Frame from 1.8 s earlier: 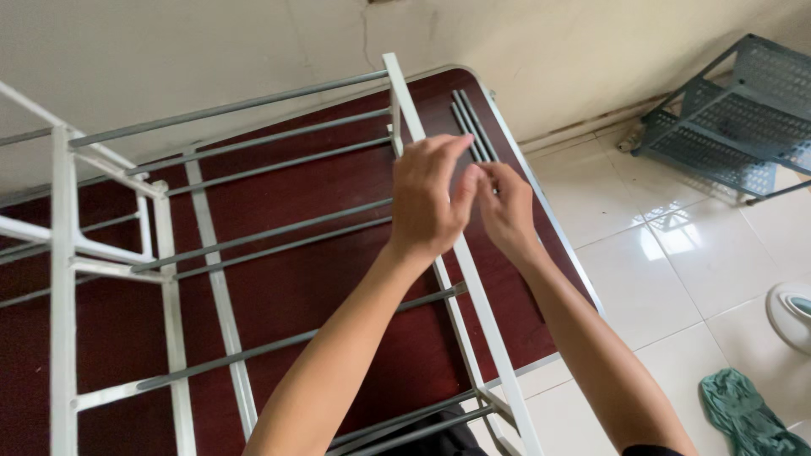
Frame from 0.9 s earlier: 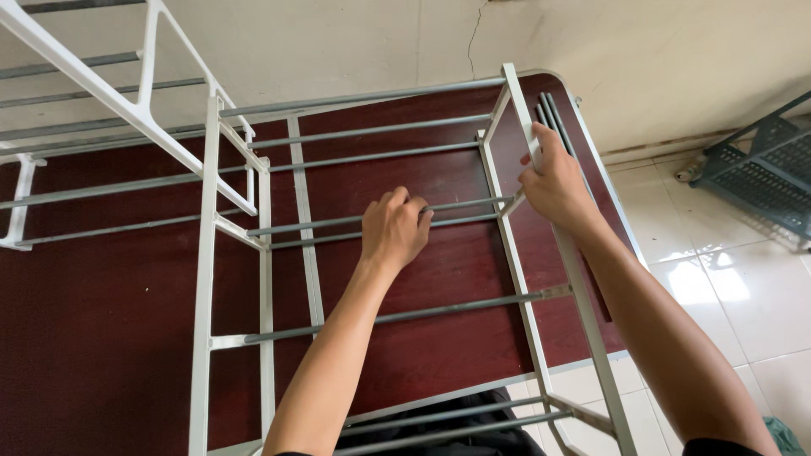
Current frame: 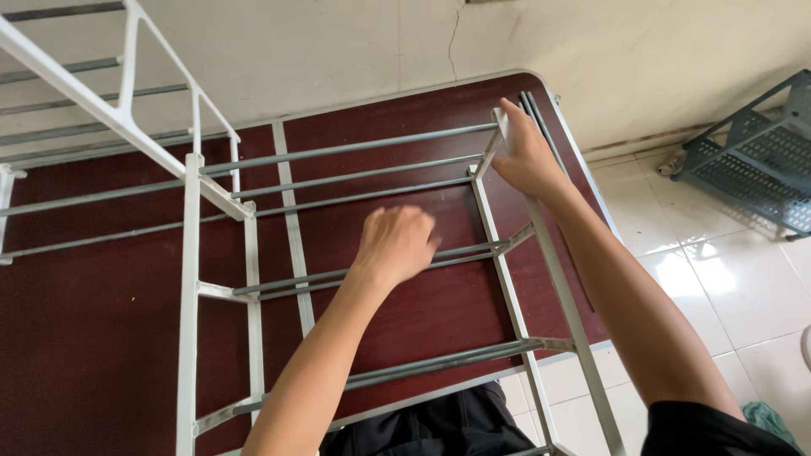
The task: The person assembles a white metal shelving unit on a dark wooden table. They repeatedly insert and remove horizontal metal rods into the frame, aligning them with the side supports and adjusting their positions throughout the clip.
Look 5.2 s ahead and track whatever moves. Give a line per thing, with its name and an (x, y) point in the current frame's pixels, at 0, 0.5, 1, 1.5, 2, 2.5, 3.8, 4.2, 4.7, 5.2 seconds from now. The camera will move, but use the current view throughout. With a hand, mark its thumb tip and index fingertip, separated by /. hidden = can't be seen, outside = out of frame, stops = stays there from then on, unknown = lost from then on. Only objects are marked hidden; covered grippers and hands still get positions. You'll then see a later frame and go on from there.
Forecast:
left hand: (436, 241)/(421, 241) (473, 143)/(467, 132) (464, 138)/(469, 133) (478, 146)/(463, 140) (480, 145)/(462, 147) (474, 138)/(469, 133) (473, 135)/(474, 130) (481, 138)/(475, 134) (475, 138)/(471, 139) (474, 135)/(477, 132)
right hand: (497, 155)/(504, 95) (504, 149)/(504, 114) (505, 146)/(497, 119) (506, 151)/(497, 123) (508, 150)/(499, 123) (505, 151)/(498, 121) (503, 145)/(500, 120) (505, 149)/(500, 120) (503, 150)/(506, 113) (503, 145)/(506, 112)

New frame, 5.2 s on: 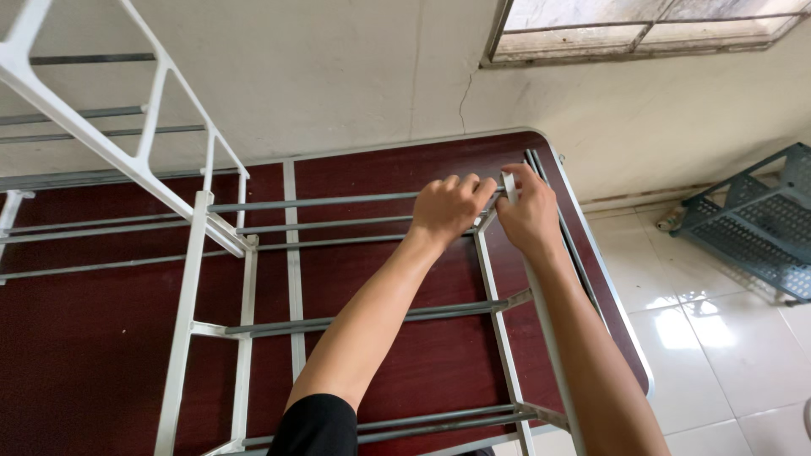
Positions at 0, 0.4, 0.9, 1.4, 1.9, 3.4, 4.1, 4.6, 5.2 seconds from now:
white metal shelf frame with grey rods: (378, 393) (375, 393) (366, 388) (364, 389) (363, 393) (395, 383) (408, 371) stops
grey metal rod: (357, 198) (355, 201) (353, 196) (354, 198) (353, 201) (368, 187) (375, 185) (372, 188) (378, 182)
left hand: (477, 187)/(479, 185) (485, 192)/(474, 190) (482, 190)/(467, 194) (485, 185)/(472, 184) (481, 191)/(470, 193) (228, 212)/(219, 181) (222, 223)/(213, 212) stops
right hand: (504, 198)/(508, 168) (503, 199)/(505, 169) (504, 196)/(507, 165) (506, 198)/(508, 168) (506, 196)/(510, 169) (257, 214)/(252, 190) (235, 200)/(246, 195) (240, 207)/(245, 191) (251, 195)/(257, 194)

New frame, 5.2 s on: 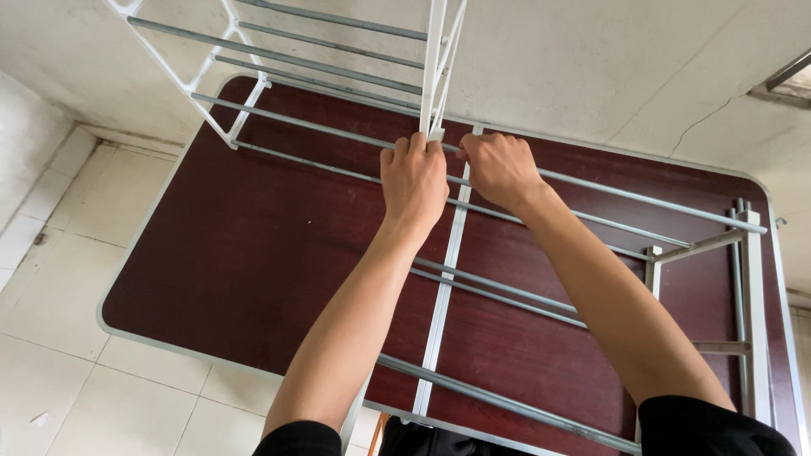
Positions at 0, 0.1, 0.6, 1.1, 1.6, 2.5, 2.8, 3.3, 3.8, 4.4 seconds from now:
white metal shelf frame with grey rods: (532, 374) (533, 374) (528, 377) (524, 377) (516, 381) (506, 380) stops
grey metal rod: (599, 186) (599, 188) (600, 191) (607, 189) (702, 206) outside outside (782, 315) (742, 323) (750, 327)
left hand: (430, 169)/(430, 159) (434, 171)/(432, 157) (446, 168)/(453, 143) (447, 169)/(451, 153) (480, 174)/(489, 138) (692, 170)/(704, 153) (810, 265)/outside outside outside outside
right hand: (468, 154)/(470, 155) (467, 155)/(470, 155) (482, 167)/(475, 156) (497, 160)/(492, 159) (555, 180)/(543, 173) outside outside (768, 336)/(774, 339) (731, 345)/(741, 345) (736, 340)/(754, 337)

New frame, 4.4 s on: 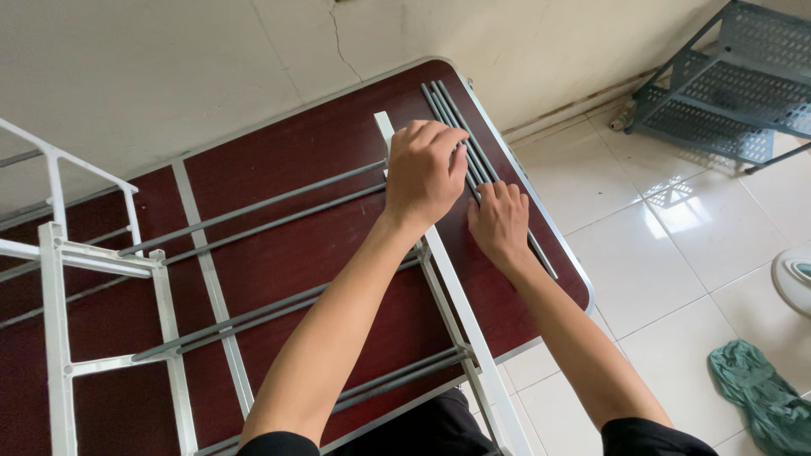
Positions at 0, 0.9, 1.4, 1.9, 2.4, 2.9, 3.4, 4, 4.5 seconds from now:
white metal shelf frame with grey rods: (298, 386) (307, 369) (315, 370) (314, 374) (314, 373) (312, 372) (313, 379) stops
left hand: (464, 145)/(466, 135) (356, 177)/(351, 160) (362, 186)/(354, 172) (365, 180)/(351, 180) (364, 177)/(353, 181) (367, 177)/(352, 181) (367, 178)/(357, 185) (367, 175)/(363, 180) (365, 176)/(370, 181)
right hand: (471, 201)/(479, 190) (385, 124)/(385, 94) (400, 135)/(392, 132) (402, 134)/(395, 141) (404, 135)/(397, 143) (404, 134)/(398, 144) (405, 139)/(399, 146) (411, 169)/(407, 155) (416, 158)/(407, 155)

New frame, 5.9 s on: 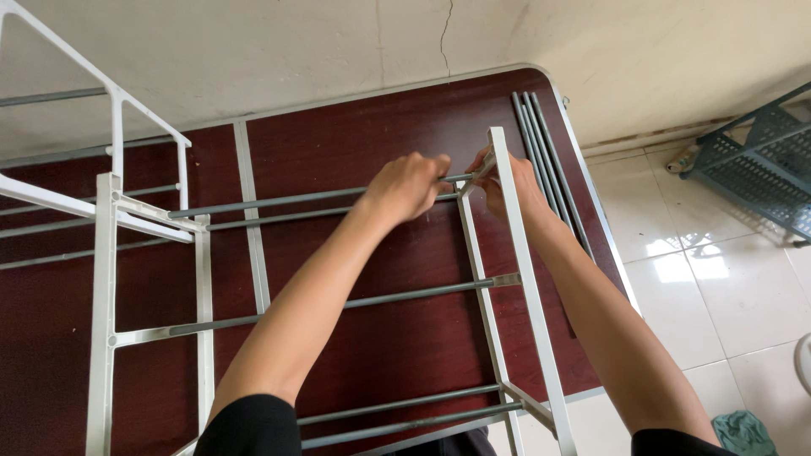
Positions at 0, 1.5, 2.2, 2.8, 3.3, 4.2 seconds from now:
white metal shelf frame with grey rods: (332, 377) (327, 382) (336, 386) (330, 415) (333, 406) (330, 402)
grey metal rod: (323, 194) (317, 186) (308, 187) (269, 234) (302, 219) (303, 207)
left hand: (433, 177)/(430, 181) (440, 165)/(427, 168) (379, 184)/(375, 166) (170, 231)/(162, 218) (132, 226)/(131, 201) (122, 226)/(119, 205)
right hand: (477, 177)/(478, 164) (482, 179)/(480, 167) (518, 142)/(511, 130) (245, 209)/(252, 195) (189, 248)/(179, 224) (188, 223)/(194, 225)

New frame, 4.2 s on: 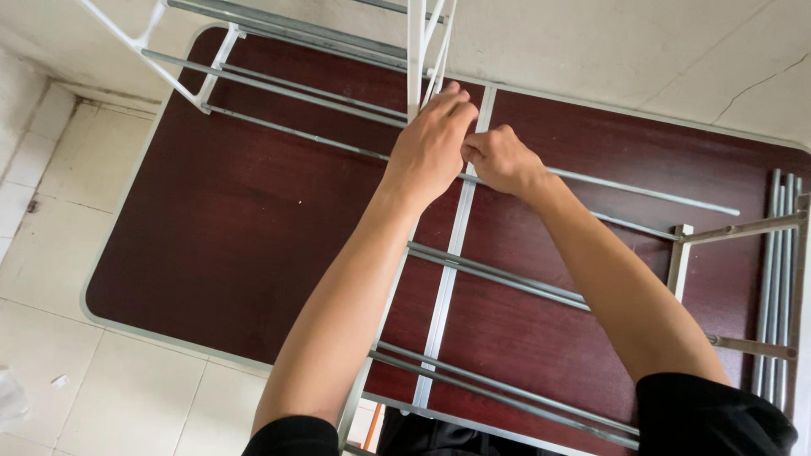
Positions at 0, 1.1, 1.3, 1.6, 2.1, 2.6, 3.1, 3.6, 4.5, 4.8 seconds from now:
grey metal rod: (587, 179) (587, 175) (593, 174) (592, 173) (591, 184) (594, 180) (585, 184) (590, 178) (592, 170) (574, 160)
right hand: (469, 150)/(467, 153) (488, 153)/(487, 157) (478, 165)/(492, 151) (484, 159)/(497, 157) (484, 155)/(485, 160) (488, 159)/(501, 163) (492, 154)/(493, 161) (490, 160)/(499, 159) (499, 158)/(504, 155) (532, 152)/(522, 147)

